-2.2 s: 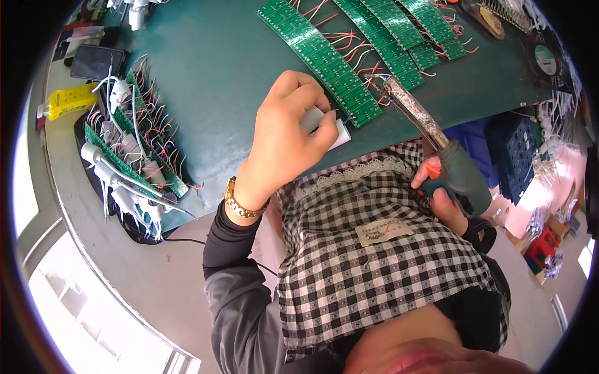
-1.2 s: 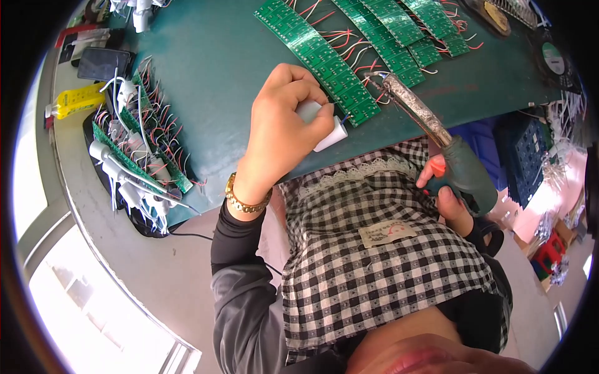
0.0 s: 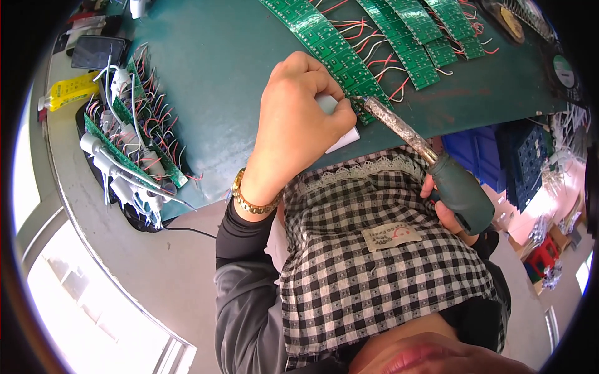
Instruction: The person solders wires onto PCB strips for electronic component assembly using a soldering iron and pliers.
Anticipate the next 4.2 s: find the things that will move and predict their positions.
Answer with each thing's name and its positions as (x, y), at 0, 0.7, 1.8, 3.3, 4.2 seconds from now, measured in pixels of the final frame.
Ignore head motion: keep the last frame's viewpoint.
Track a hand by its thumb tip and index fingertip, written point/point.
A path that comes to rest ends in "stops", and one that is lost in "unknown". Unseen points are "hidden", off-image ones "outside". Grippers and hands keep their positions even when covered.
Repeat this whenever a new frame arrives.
soldering gun with green body and orange trigger: (447, 174) (459, 178) (466, 176) (463, 170) (448, 170)
right hand: (441, 205)/(431, 175) (438, 205)/(432, 185) (440, 201)/(436, 186) (438, 201)/(435, 184) (441, 204)/(427, 173)

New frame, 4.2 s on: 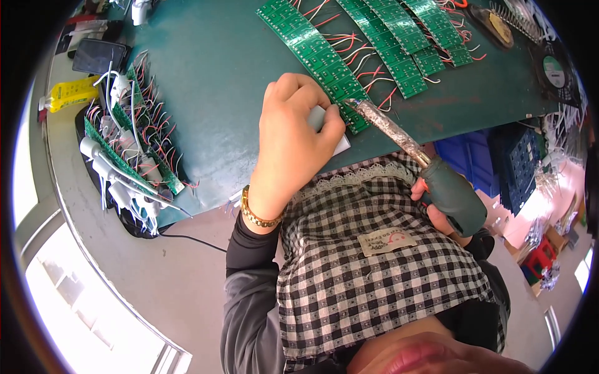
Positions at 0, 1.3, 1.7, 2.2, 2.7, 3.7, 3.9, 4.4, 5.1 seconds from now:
soldering gun with green body and orange trigger: (439, 176) (430, 182) (462, 183) (454, 179) (461, 158) (471, 148) (480, 153) (473, 157) (432, 169)
white lamp socket with cable: (316, 118) hidden hidden hidden (335, 134) stops
white lamp socket with cable: hidden hidden hidden hidden hidden (38, 134) (250, 64) (273, 97) (310, 105)
left hand: (330, 112)/(325, 110) (326, 115)/(325, 111) (327, 115)/(327, 110) (329, 112)/(329, 107) (296, 62)/(273, 20) (50, 105)/(41, 97) (253, 68)/(253, 42) (290, 90)/(287, 79) (327, 104)/(322, 99)
right hand: (432, 208)/(418, 179) (417, 190)/(419, 178) (433, 179)/(433, 183) (438, 171)/(428, 192) (437, 178)/(435, 165) (451, 183)/(449, 149) (457, 189)/(453, 155) (450, 194)/(447, 157) (426, 199)/(415, 174)

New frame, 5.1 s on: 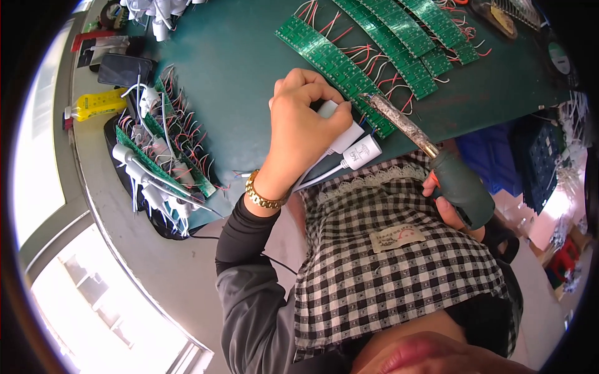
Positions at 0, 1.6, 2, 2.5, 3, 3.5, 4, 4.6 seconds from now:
soldering gun with green body and orange trigger: (447, 167) (467, 175) (472, 171) (458, 162) (463, 166) (445, 159) (462, 167) (472, 158)
right hand: (442, 197)/(432, 172) (449, 204)/(444, 172) (449, 192)/(445, 189) (444, 209)/(436, 169) (449, 210)/(440, 168) (443, 203)/(432, 178) (453, 202)/(444, 173) (453, 196)/(447, 161)

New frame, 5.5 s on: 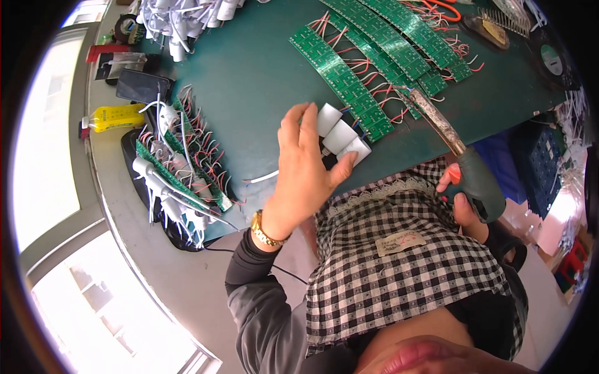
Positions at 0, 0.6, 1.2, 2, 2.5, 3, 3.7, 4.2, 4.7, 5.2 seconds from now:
soldering gun with green body and orange trigger: (470, 164) (467, 159) (483, 149) (478, 154) (467, 158) (466, 160) (466, 160) (465, 160) (471, 161) (438, 113)
white lamp socket with cable: (327, 120) (327, 120) (327, 120) (327, 120) (327, 120) (327, 120) (327, 120) (327, 120) (327, 120) (326, 134)
white lamp socket with cable: hidden hidden outside (303, 112) (313, 111) (299, 107) (280, 102) (289, 108) (299, 116) (282, 174)
left hand: (347, 155)/(312, 105) outside outside (320, 108)/(326, 95) (325, 112)/(322, 96) (311, 103)/(310, 91) (289, 102)/(277, 87) (294, 101)/(293, 99) (306, 108)/(304, 105) (297, 164)/(298, 168)
right hand: (454, 198)/(448, 166) (454, 197)/(449, 168) (469, 187)/(463, 158) (464, 193)/(454, 160) (454, 199)/(444, 164) (452, 199)/(445, 164) (451, 199)/(445, 164) (450, 201)/(444, 168) (455, 199)/(449, 166) (435, 162)/(410, 137)

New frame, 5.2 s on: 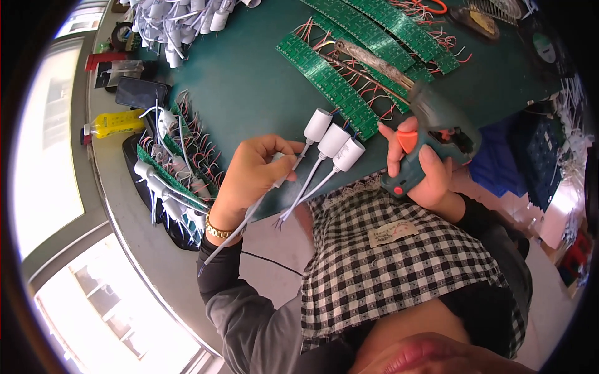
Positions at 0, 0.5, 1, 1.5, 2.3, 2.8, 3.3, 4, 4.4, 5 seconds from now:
soldering gun with green body and orange trigger: (427, 100) (453, 94) (460, 107) (448, 106) (427, 120) (440, 112) (435, 99) (430, 108) (433, 113) (440, 111)
white lamp socket with cable: (317, 125) (343, 116) stops
white lamp socket with cable: (278, 166) (339, 161) (304, 107) (310, 109) stops
left hand: (292, 156)/(293, 160) (359, 160)/(359, 163) (317, 103)/(313, 99) (319, 105)/(316, 103) stops
right hand: (426, 148)/(400, 125) (450, 137)/(422, 109) (454, 156)/(435, 125) (452, 153)/(434, 124) (433, 160)/(425, 153) (445, 155)/(432, 136) (448, 143)/(433, 124) (441, 151)/(431, 135) (443, 157)/(433, 129) (443, 158)/(436, 147)

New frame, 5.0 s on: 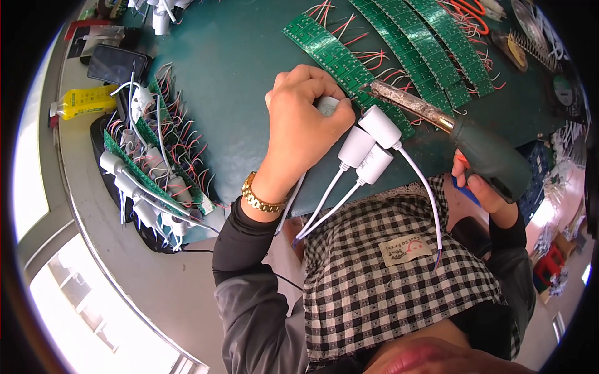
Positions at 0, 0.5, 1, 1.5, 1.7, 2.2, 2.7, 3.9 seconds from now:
soldering gun with green body and orange trigger: (468, 134) (458, 135) (474, 138) (494, 141) (488, 145) (495, 137) (484, 150) (487, 142)
white lamp socket with cable: (327, 106) (327, 105) (329, 104) (328, 103) (327, 103) (328, 103) (326, 105) (314, 94)
left hand: (341, 105)/(339, 101) (342, 103)/(339, 101) (344, 102)/(341, 101) (342, 101)/(337, 99) (342, 103)/(339, 102) (339, 100)/(334, 99) (339, 103)/(333, 101) outside
right hand: (463, 181)/(459, 169) (458, 178)/(454, 169) (464, 183)/(457, 162) (483, 186)/(463, 151) (478, 189)/(462, 153) (484, 183)/(469, 148) (467, 195)/(455, 155) (466, 175)/(462, 140)

